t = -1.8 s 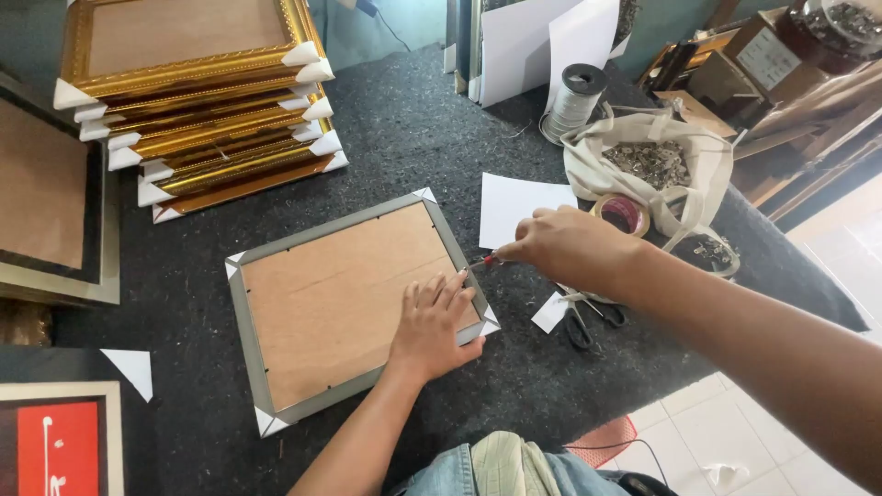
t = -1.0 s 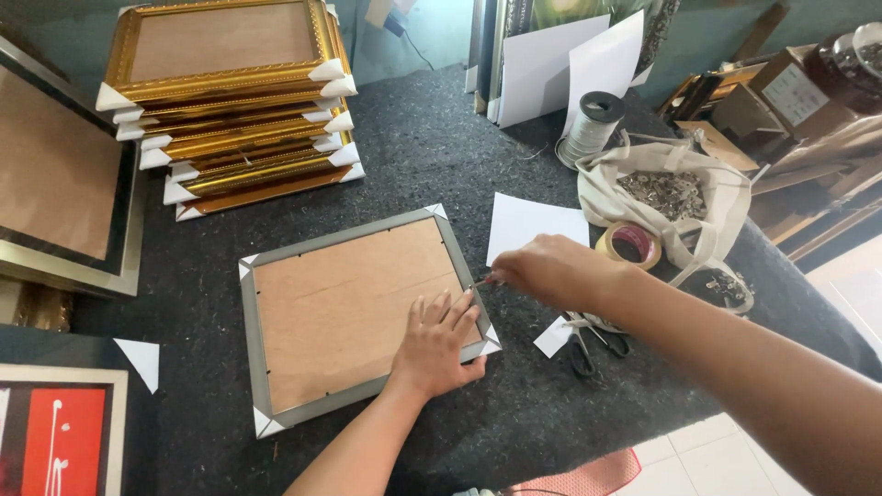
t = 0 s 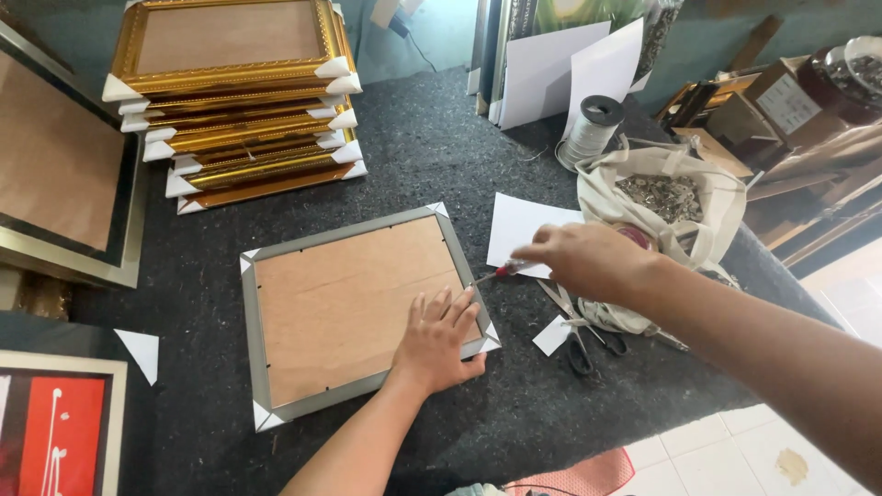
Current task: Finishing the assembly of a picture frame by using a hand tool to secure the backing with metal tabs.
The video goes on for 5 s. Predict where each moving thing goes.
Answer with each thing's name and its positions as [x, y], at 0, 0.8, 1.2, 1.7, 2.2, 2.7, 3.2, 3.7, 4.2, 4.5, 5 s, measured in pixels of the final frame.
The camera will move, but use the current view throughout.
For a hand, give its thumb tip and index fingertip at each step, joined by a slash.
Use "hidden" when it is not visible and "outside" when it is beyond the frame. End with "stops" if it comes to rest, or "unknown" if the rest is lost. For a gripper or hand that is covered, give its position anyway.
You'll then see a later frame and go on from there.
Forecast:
right hand: [556, 278]/[521, 260] [521, 286]/[498, 276] [530, 268]/[547, 257] [513, 246]/[531, 278] [532, 259]/[533, 256] [520, 282]/[496, 275] [533, 285]/[508, 279] [515, 270]/[540, 259] [518, 239]/[532, 258] [549, 285]/[518, 266] [522, 254]/[543, 277]

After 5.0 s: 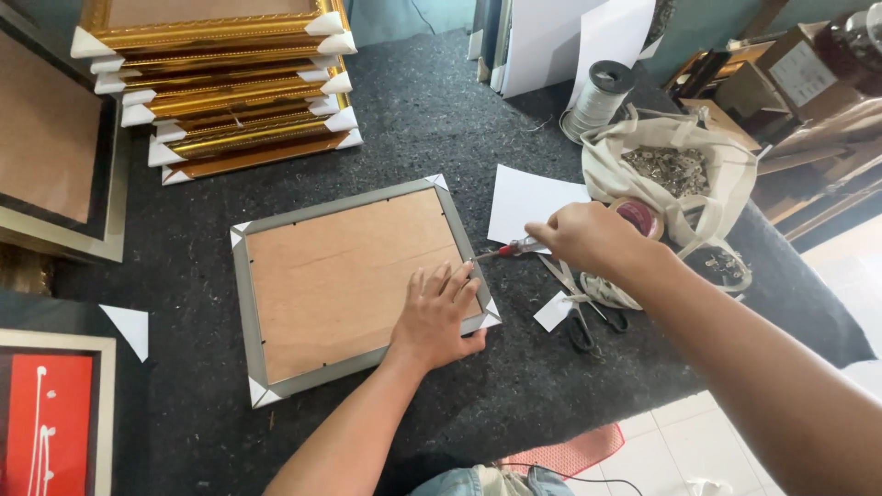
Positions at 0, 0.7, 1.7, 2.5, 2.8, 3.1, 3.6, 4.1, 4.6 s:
right hand: [530, 231]/[550, 254] [513, 256]/[523, 224] [514, 249]/[504, 247] [522, 225]/[535, 259] [547, 265]/[521, 252] [524, 220]/[522, 234] [512, 241]/[510, 244] [537, 255]/[514, 250] [552, 262]/[525, 238]

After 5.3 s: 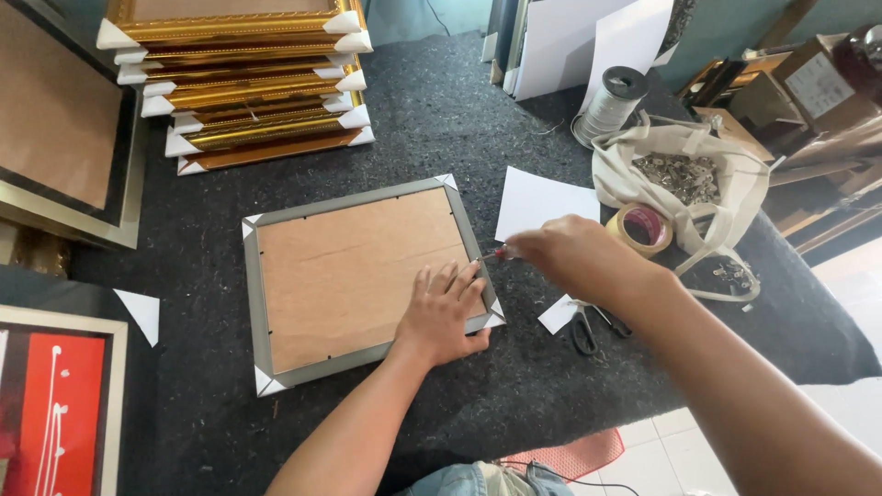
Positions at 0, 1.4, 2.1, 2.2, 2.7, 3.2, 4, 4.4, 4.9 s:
right hand: [533, 256]/[517, 247] [522, 236]/[521, 236] [522, 219]/[527, 226] [545, 222]/[548, 240] [546, 261]/[518, 260] [550, 243]/[516, 243] [539, 246]/[508, 250] [514, 245]/[538, 226] [520, 224]/[532, 239]

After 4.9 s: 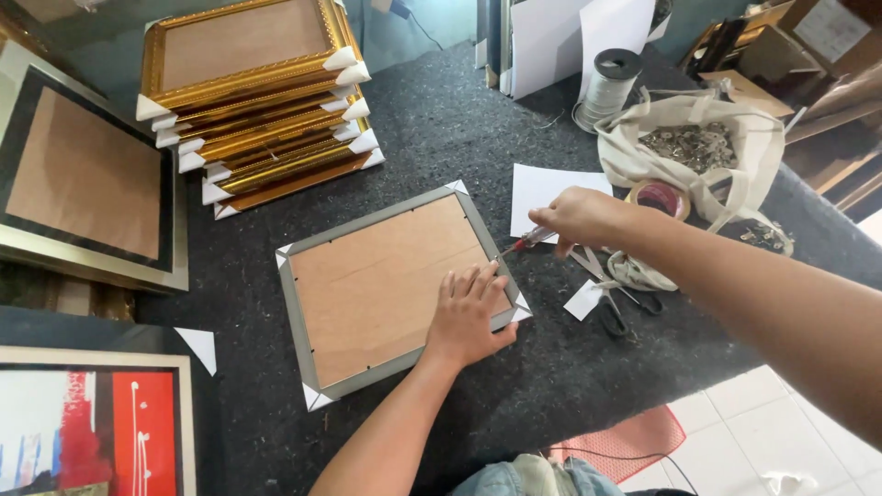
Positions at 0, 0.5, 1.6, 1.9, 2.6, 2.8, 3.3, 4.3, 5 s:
right hand: [531, 215]/[547, 228] [533, 217]/[538, 230] [557, 240]/[526, 244] [535, 207]/[547, 218] [526, 212]/[548, 230] [581, 242]/[535, 230] [542, 226]/[570, 216] [539, 247]/[524, 248] [531, 233]/[518, 226]

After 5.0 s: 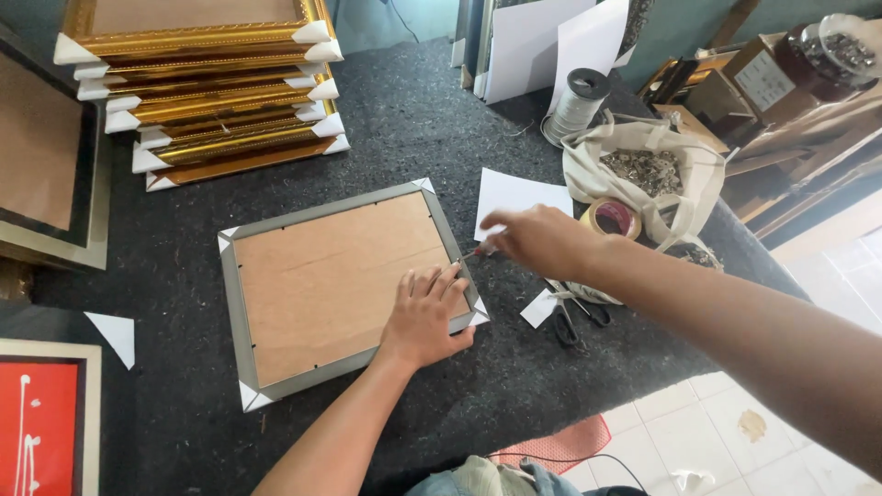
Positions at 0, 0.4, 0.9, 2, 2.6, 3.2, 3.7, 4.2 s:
right hand: [497, 239]/[484, 231] [534, 242]/[497, 243] [510, 220]/[525, 239] [489, 226]/[495, 234] [485, 224]/[494, 236] [496, 239]/[499, 239] [521, 251]/[495, 259] [530, 251]/[490, 224]

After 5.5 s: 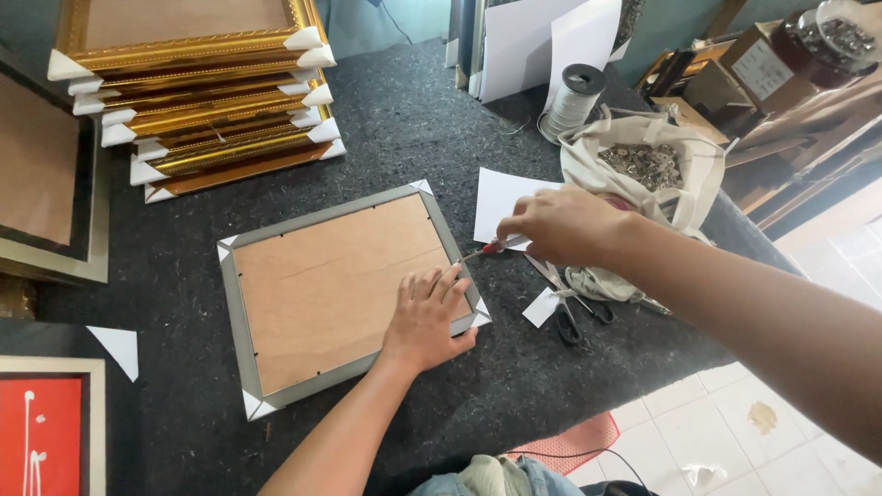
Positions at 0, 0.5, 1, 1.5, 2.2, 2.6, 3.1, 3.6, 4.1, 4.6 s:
right hand: [532, 253]/[503, 237] [504, 219]/[524, 213] [508, 220]/[516, 234] [492, 215]/[497, 229] [498, 222]/[499, 230] [518, 252]/[489, 258] [524, 239]/[492, 243] [500, 252]/[502, 213] [510, 214]/[528, 233] [500, 219]/[501, 232]

